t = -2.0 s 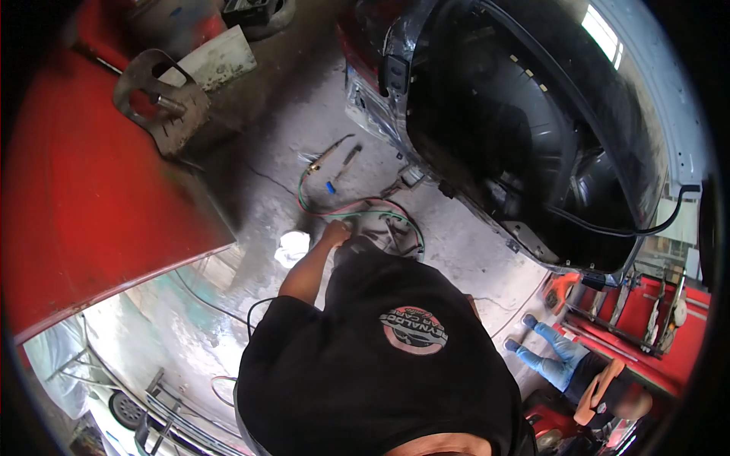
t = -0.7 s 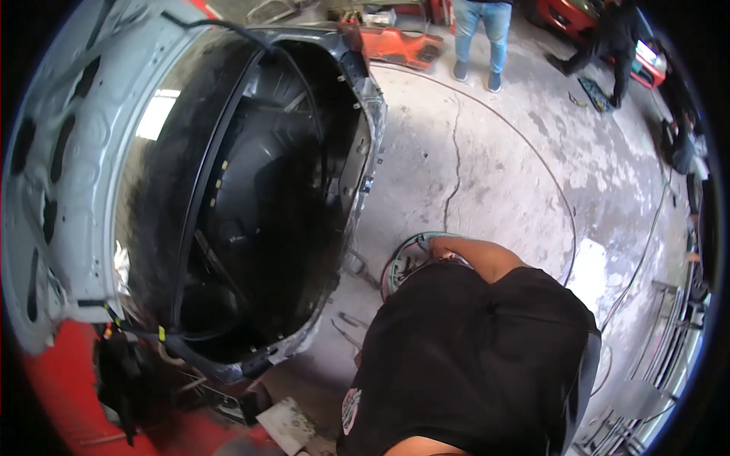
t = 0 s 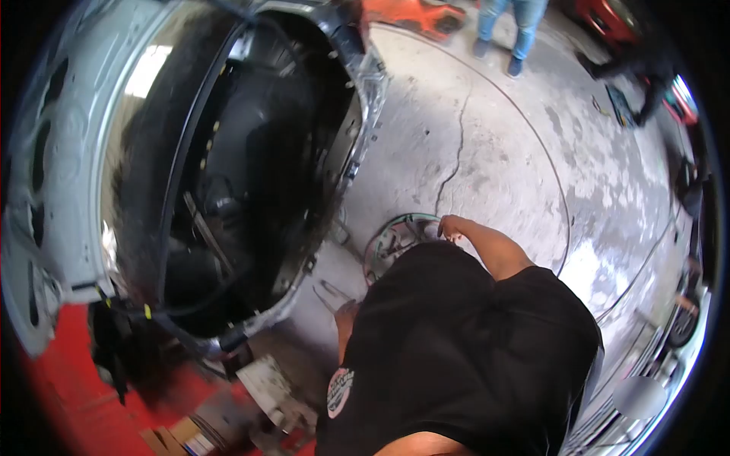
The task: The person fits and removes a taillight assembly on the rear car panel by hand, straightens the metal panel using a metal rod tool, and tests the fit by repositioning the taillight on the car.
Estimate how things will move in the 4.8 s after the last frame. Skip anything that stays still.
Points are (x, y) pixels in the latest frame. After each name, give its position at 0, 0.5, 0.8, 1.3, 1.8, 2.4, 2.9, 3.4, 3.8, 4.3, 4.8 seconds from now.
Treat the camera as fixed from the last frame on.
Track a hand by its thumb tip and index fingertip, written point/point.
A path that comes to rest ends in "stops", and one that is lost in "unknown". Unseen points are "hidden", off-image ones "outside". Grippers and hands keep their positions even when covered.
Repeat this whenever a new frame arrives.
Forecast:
left hand: (350, 309)/(350, 305) (382, 330)/(381, 326) (381, 335)/(380, 330) (378, 353)/(377, 349) (327, 357)/(326, 353) (193, 335)/(178, 334) (189, 330)/(178, 338) (192, 334)/(180, 338) (193, 330)/(180, 329) (191, 331)/(175, 338) (190, 332)/(176, 334)
right hand: (446, 237)/(435, 236) (440, 224)/(434, 229) (422, 229)/(416, 231) (416, 279)/(412, 283) (416, 278)/(411, 278) (379, 262)/(376, 260) (289, 242)/(283, 241) (291, 246)/(285, 245) (294, 253)/(288, 251) (334, 327)/(333, 323) (267, 298)/(266, 296)

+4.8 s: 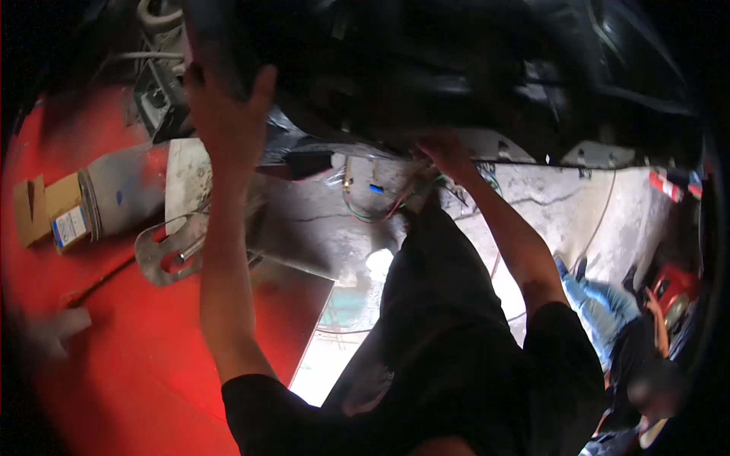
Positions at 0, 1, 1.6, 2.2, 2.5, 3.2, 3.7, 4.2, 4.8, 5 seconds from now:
metal T-handle socket wrench: hidden hidden hidden (364, 233) (333, 259) (332, 250) (337, 250) (332, 259) (332, 264) (337, 258)
left hand: (272, 70)/(216, 44) (262, 78)/(207, 52) (263, 79)/(211, 56) (240, 135)/(221, 98) (238, 137)/(227, 97) (267, 229)/(267, 208) (331, 233)/(335, 227) (327, 246)/(329, 243) (340, 231)/(343, 232) (339, 232)/(343, 235)
right hand: (419, 144)/(413, 136) (348, 51)/(346, 40) (391, 109)/(384, 96) (366, 285)/(377, 255) (324, 307)/(340, 284) (335, 282)/(336, 259) (351, 267)/(344, 260) (341, 285)/(338, 261) (349, 320)/(356, 313) (336, 309)/(349, 282)

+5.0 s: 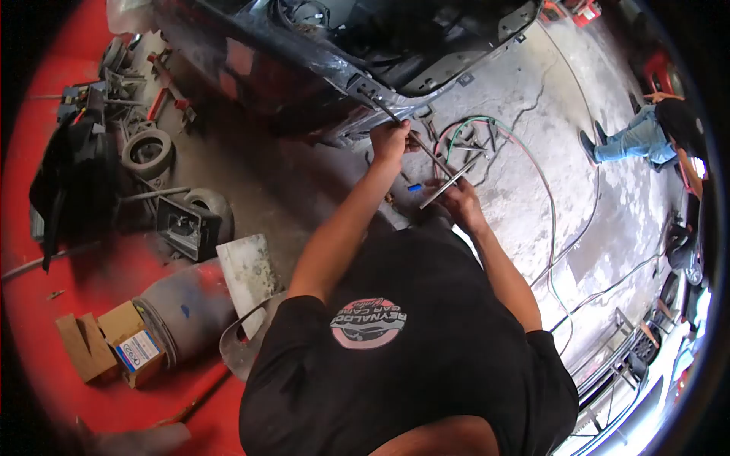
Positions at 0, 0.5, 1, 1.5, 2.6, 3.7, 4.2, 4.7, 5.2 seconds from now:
left hand: (409, 123)/(413, 127) (407, 121)/(409, 124) (403, 121)/(405, 124) (405, 121)/(406, 124) (408, 124)/(408, 126) (404, 124)/(409, 125) (401, 119)/(406, 119) (400, 115)/(398, 118) (394, 116)/(398, 118)
right hand: (451, 187)/(444, 170) (450, 185)/(434, 164) (440, 185)/(439, 161) (449, 187)/(440, 180) (449, 209)/(449, 183) (442, 193)/(445, 174) (449, 158)/(443, 145) (425, 150)/(429, 153) (429, 151)/(429, 158)

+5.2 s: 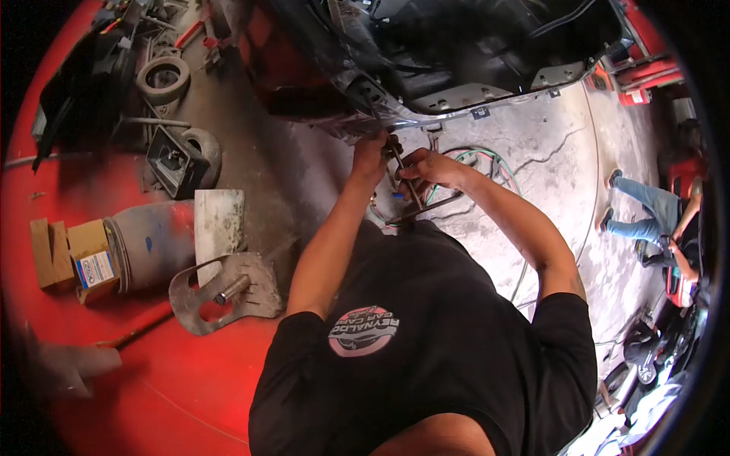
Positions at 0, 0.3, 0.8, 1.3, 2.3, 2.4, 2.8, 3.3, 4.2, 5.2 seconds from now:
metal T-handle socket wrench: (401, 166) (398, 169) (392, 167) (405, 156) (417, 158) (411, 155) (400, 149) (408, 163) (408, 167) (403, 168)
left hand: (386, 130)/(389, 132) (387, 131)/(387, 133) (381, 128)/(385, 131) (391, 116)/(369, 97) (377, 120)/(372, 120) (375, 130)/(375, 132) (390, 139)/(394, 142) (398, 136)/(396, 146) (398, 134)/(395, 141) (396, 138)/(390, 148)
right hand: (403, 176)/(401, 182) (397, 180)/(397, 179) (393, 179)/(393, 179) (409, 172)/(406, 169) (438, 197)/(430, 190) (428, 187)/(420, 180) (408, 169)/(402, 164) (418, 161)/(403, 162) (473, 192)/(428, 178) (435, 193)/(417, 184)

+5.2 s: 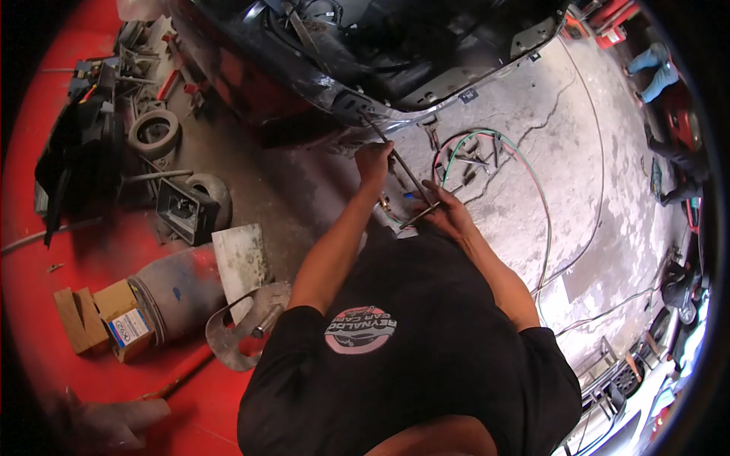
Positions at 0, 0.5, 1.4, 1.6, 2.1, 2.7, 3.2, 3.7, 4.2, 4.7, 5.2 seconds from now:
metal T-handle socket wrench: (406, 170) (415, 159) (405, 161) (404, 165) (398, 153) (396, 158) (401, 150) (404, 153) (398, 156) (397, 163) (394, 164)
left hand: (392, 142)/(388, 153) (395, 136)/(396, 144) (403, 146)/(404, 156) (400, 143)/(401, 155) (328, 155)/(335, 150) (325, 159)/(309, 144) (298, 149)/(308, 144) (294, 148)/(306, 144) (287, 147)/(305, 142) (293, 148)/(302, 146) (306, 153)/(303, 137)
right hand: (442, 187)/(423, 183) (447, 175)/(429, 169) (433, 203)/(418, 172) (433, 207)/(420, 171) (412, 181)/(411, 182) (411, 188)/(407, 186) (423, 177)/(425, 176) (418, 176)/(424, 173) (415, 183)/(413, 165) (411, 195)/(406, 189) (409, 195)/(408, 192)

